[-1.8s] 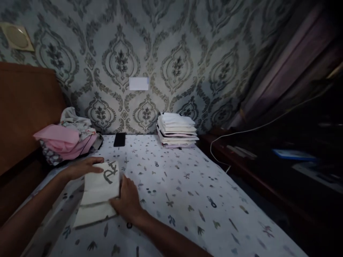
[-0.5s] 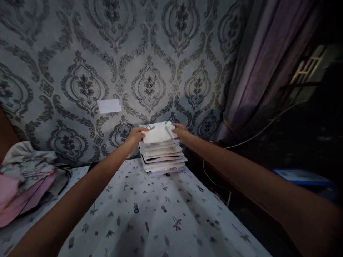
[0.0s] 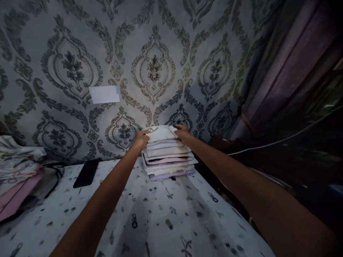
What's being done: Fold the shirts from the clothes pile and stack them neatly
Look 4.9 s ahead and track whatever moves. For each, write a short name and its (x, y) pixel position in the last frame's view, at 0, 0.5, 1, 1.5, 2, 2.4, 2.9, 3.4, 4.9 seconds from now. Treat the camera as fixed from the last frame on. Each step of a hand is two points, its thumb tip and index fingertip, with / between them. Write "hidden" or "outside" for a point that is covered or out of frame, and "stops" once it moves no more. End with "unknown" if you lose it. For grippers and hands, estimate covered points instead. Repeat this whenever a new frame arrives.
pink polo shirt: (10, 199) (10, 199) (10, 199) (10, 199) (10, 199) (10, 199) outside outside outside
left hand: (149, 138)/(151, 132) (144, 144)/(144, 139) (81, 223)/(84, 219) (69, 241)/(74, 242) (69, 243)/(74, 245) (70, 241)/(77, 244) outside outside outside
right hand: (172, 127)/(175, 126) (152, 128)/(152, 127) (146, 136)/(148, 132) (148, 141)/(148, 137) (155, 133)/(154, 133) (155, 140)/(151, 134) (148, 156)/(146, 153) (65, 248)/(73, 231) outside

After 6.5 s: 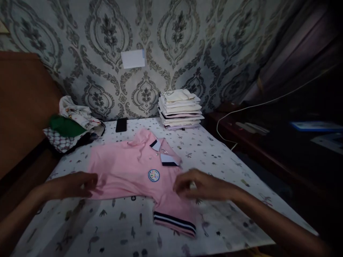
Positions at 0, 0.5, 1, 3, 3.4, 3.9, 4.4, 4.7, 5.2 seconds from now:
pink polo shirt: (138, 169) (138, 172) (138, 160) (139, 168) (138, 167) (138, 166) stops
left hand: (91, 186)/(91, 185) (109, 147)/(110, 145) (104, 138)/(106, 138) (100, 144)/(97, 144) (98, 141)/(96, 143) (98, 142)/(95, 142) (95, 139)/(96, 139) (103, 139)/(105, 136) (103, 142)/(106, 139)
right hand: (178, 195)/(175, 195) (139, 136)/(145, 135) (153, 124)/(151, 124) (155, 128)/(156, 129) (154, 130)/(157, 127) (151, 129)/(155, 128) (150, 125)/(153, 122) (150, 129)/(146, 127) (153, 130)/(152, 128)

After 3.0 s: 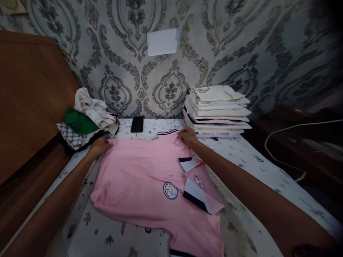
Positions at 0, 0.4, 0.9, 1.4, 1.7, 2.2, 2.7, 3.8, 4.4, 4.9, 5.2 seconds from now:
pink polo shirt: (153, 178) (152, 178) (152, 178) (152, 174) (151, 173) (151, 174) (150, 174) (148, 180) (147, 188) (150, 187) (149, 185)
left hand: (112, 144)/(108, 144) (110, 141)/(108, 143) (109, 144)/(107, 143) (107, 139)/(108, 139) (115, 141)/(118, 137) (115, 144)/(118, 140) (124, 146)/(127, 142) (97, 198)/(91, 200) (79, 224)/(70, 223) (139, 235)/(142, 223) outside
right hand: (176, 132)/(178, 134) (175, 135)/(181, 133) (173, 134)/(178, 134) (171, 128)/(175, 125) (170, 134)/(166, 131) (174, 135)/(173, 132) (175, 134)/(173, 133) outside outside (228, 240)/(220, 240) (206, 191)/(206, 187)

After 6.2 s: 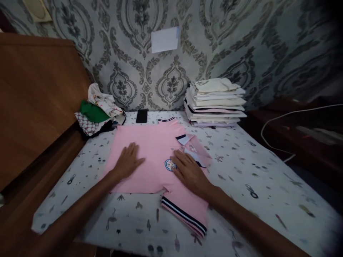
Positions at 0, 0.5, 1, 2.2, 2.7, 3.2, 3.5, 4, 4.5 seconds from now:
pink polo shirt: (153, 156) (153, 156) (153, 156) (153, 156) (153, 160) (150, 159) (151, 158) (151, 165) (150, 165)
left hand: (143, 158)/(137, 146) (143, 148)/(139, 138) (137, 138)/(133, 131) unknown
right hand: (174, 167)/(170, 158) (175, 171)/(168, 162) (176, 173)/(166, 164) (184, 175)/(176, 171) (175, 120)/(176, 117) (174, 111)/(175, 112) (179, 115)/(182, 115) (191, 148)/(188, 147) (189, 130)/(191, 135)

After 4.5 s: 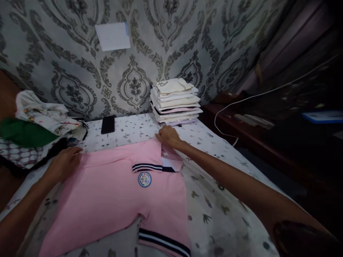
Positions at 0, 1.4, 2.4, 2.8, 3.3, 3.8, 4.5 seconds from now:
pink polo shirt: (122, 183) (124, 183) (123, 183) (124, 187) (126, 195) (118, 189) (120, 189)
left hand: (80, 154)/(82, 153) (84, 164)/(86, 164) (88, 164)/(81, 154) (124, 166)/(126, 157) (147, 177)/(152, 175) outside/(143, 240) (161, 243)/(167, 248)
right hand: (157, 134)/(159, 138) (140, 167)/(141, 170) (123, 159)/(123, 149) (155, 137)/(150, 134) (160, 146)/(154, 145) (192, 220)/(178, 216) (187, 179)/(180, 184)

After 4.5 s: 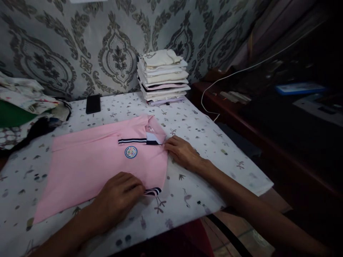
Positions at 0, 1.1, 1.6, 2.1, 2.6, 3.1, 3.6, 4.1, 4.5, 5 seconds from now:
pink polo shirt: (108, 159) (109, 158) (109, 159) (110, 159) (109, 149) (113, 148) (112, 148) (113, 150) (110, 151) (109, 148)
left hand: (142, 191)/(147, 194) (145, 194)/(149, 199) (139, 194)/(147, 201) (141, 194)/(149, 201) (128, 130)/(124, 131) (128, 130)/(124, 129) (128, 131)/(125, 132) (129, 132)/(125, 133) (129, 131)/(126, 132) (92, 182)/(90, 179)
right hand: (169, 148)/(164, 153) (164, 139)/(162, 136) (160, 134)/(161, 136) (161, 142)/(154, 135) (163, 142)/(161, 146) (165, 143)/(159, 137) (167, 145)/(160, 139) (171, 139)/(168, 138) (164, 142)/(161, 142) (128, 134)/(121, 133)

